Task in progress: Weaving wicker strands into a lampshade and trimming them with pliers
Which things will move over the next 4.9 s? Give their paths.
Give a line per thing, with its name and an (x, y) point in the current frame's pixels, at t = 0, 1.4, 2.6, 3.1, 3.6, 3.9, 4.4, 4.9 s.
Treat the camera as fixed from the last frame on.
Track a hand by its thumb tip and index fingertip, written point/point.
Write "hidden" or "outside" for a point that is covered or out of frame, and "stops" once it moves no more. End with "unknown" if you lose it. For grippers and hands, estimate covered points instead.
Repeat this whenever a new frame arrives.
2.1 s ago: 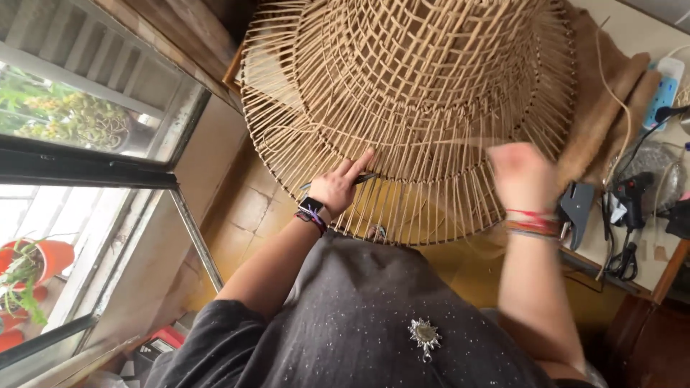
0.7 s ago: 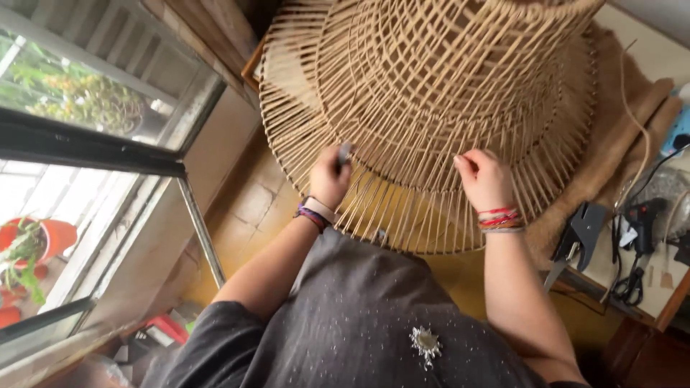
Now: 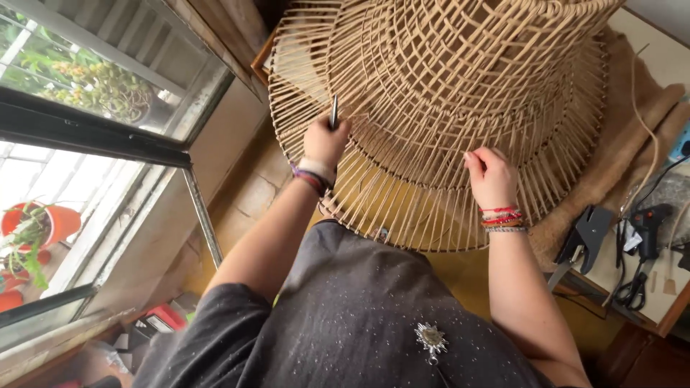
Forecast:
yellow and black pliers: (334, 114) (365, 158) (370, 118) (450, 179) (573, 229) (586, 210) stops
long wicker strand: (447, 153) (469, 159) (464, 161) (481, 168) (500, 176) (489, 164) (466, 157) (459, 155)
left hand: (355, 129)/(348, 135) (365, 162)/(364, 151) (385, 120)/(389, 115) (461, 175)/(468, 160) (499, 205)/(515, 193) (444, 172)/(452, 170) (384, 121)/(400, 116) (384, 132)/(397, 128)
right hand: (466, 153)/(469, 165) (496, 168)/(492, 171) (480, 172)/(485, 167) (438, 209)/(461, 179) (561, 236)/(568, 235) (556, 205)/(581, 197) (484, 166)/(490, 167) (475, 160)/(482, 162)

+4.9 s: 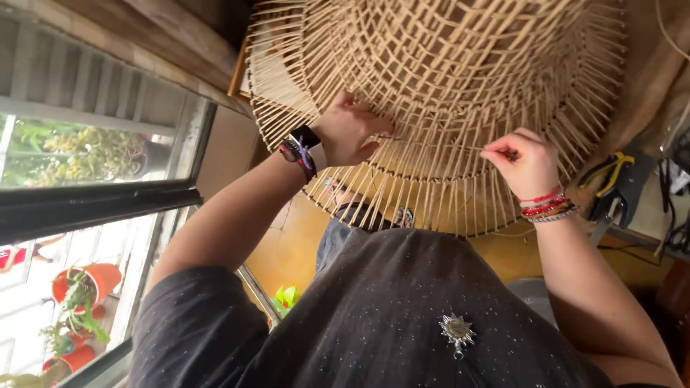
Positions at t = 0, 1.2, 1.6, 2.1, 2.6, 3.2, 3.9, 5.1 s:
long wicker strand: (464, 148) (465, 147) (456, 143) (463, 141) (470, 141) (468, 138) (474, 129) (469, 133)
left hand: (377, 146)/(389, 139) (361, 153)/(357, 128) (341, 125)/(350, 112) (353, 133)/(373, 123) (347, 128)/(374, 120) (332, 133)/(369, 129) (376, 145)/(407, 137) (408, 167)/(415, 133)
right hand: (481, 149)/(490, 150) (482, 148)/(491, 167) (474, 148)/(488, 157) (476, 142)/(511, 158) (484, 138)/(514, 159) (481, 140)/(510, 158) (487, 124)/(502, 143) (490, 140)/(494, 136)

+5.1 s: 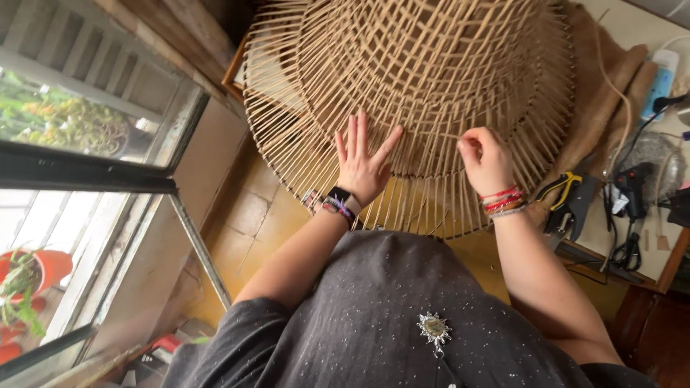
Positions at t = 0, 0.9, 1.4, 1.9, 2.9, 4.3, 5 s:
woven wicker lampshade: (410, 84) (410, 84) (402, 35) (408, 44) (417, 95) stops
long wicker strand: (444, 135) hidden hidden hidden (375, 124) (422, 248) (442, 228)
left hand: (389, 162)/(397, 126) (378, 163)/(357, 116) (340, 139)/(324, 88) (307, 73)/(318, 27) (337, 118)/(351, 91) (410, 253)/(420, 203) (321, 215)/(321, 205)
right hand: (462, 141)/(466, 139) (450, 56)/outside outside outside (380, 132)/(373, 146) (439, 257)/(438, 257) (508, 273)/(511, 273)

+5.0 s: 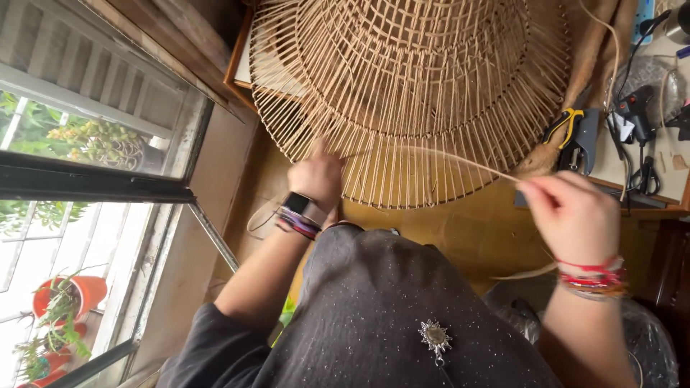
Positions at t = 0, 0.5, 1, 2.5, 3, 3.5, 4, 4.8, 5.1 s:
long wicker strand: (453, 157) (458, 199) (479, 204) (474, 173) (472, 162) (527, 169) (587, 169) (573, 154) (564, 135)
left hand: (335, 173)/(334, 166) (391, 173)/(422, 141) (477, 229)/(495, 181) (379, 135)/(378, 136) (351, 159)/(373, 165) (462, 167)/(461, 161) (586, 187)/(605, 158) (578, 162)/(566, 161) (564, 144)/(558, 152)
right hand: (523, 181)/(527, 182) (485, 192)/(483, 191) (483, 199)/(488, 203) (573, 225)/(583, 228) (539, 211)/(550, 211) (563, 181)/(570, 180) (614, 165)/(615, 168) (595, 150)/(595, 151) (561, 127)/(572, 132)

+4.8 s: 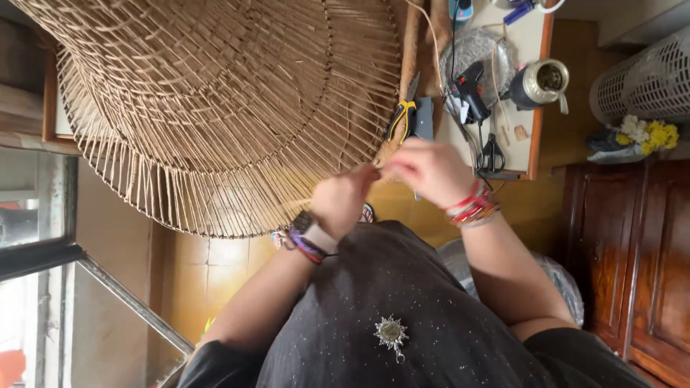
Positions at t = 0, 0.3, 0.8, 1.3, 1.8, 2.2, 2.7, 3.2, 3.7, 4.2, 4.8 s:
yellow and black pliers: (406, 108) (406, 108) (386, 98) (245, 163) (153, 170) (165, 161) (179, 180) (172, 180) (193, 179) (188, 192) (198, 179)
long wicker strand: (372, 170) (355, 154) (287, 167) (115, 194) (129, 158) (138, 154) (155, 124) (156, 141) (161, 143) (151, 144) (154, 142)
left hand: (378, 178)/(374, 175) (354, 166)/(356, 172) (284, 179)/(296, 188) (106, 195)/(122, 189) (123, 161)/(128, 157) (129, 159)/(133, 156) (147, 149)/(143, 151) (150, 143)/(151, 142) (151, 143)/(151, 142) (157, 151)/(154, 158) (159, 147)/(152, 151)
right hand: (386, 166)/(387, 166) (402, 122)/(417, 124) (390, 122)/(378, 105) (263, 188)/(263, 179) (168, 210)/(159, 194) (178, 205)/(159, 181) (196, 211)/(184, 197) (180, 216)/(182, 191) (194, 207)/(206, 194) (198, 220)/(196, 207) (219, 210)/(205, 197)

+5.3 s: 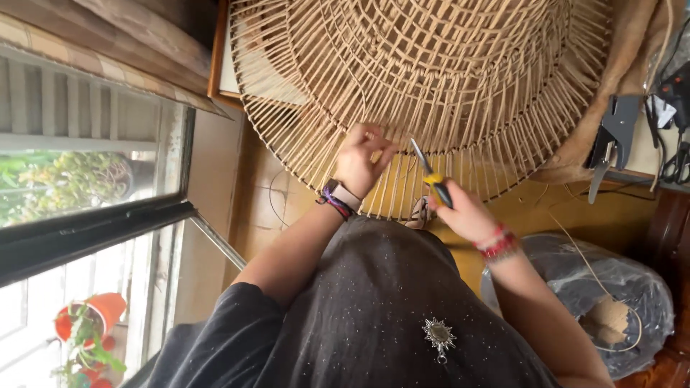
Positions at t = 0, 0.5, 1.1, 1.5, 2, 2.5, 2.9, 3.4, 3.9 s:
yellow and black pliers: (432, 178) (416, 161) (446, 177) (435, 163) (445, 152) (472, 172) (451, 161) (498, 168) (476, 156)
long wicker strand: (388, 143) (377, 130) (377, 130) (395, 132) (396, 128) (396, 131) (386, 130) (402, 133) (387, 131)
left hand: (398, 144)/(391, 144) (383, 139)/(377, 141) (405, 148)/(399, 151) (409, 140)/(397, 149) (410, 152)/(395, 117) (430, 156)/(426, 157) (422, 147)/(414, 151) (473, 159)/(467, 149) (442, 139)/(433, 151)
right hand: (431, 209)/(429, 192) (435, 190)/(412, 173) (466, 205)/(444, 187) (456, 192)/(431, 173) (468, 171)/(463, 157) (490, 198)/(473, 181) (474, 187)/(448, 175) (519, 188)/(506, 172) (507, 181)/(477, 169)

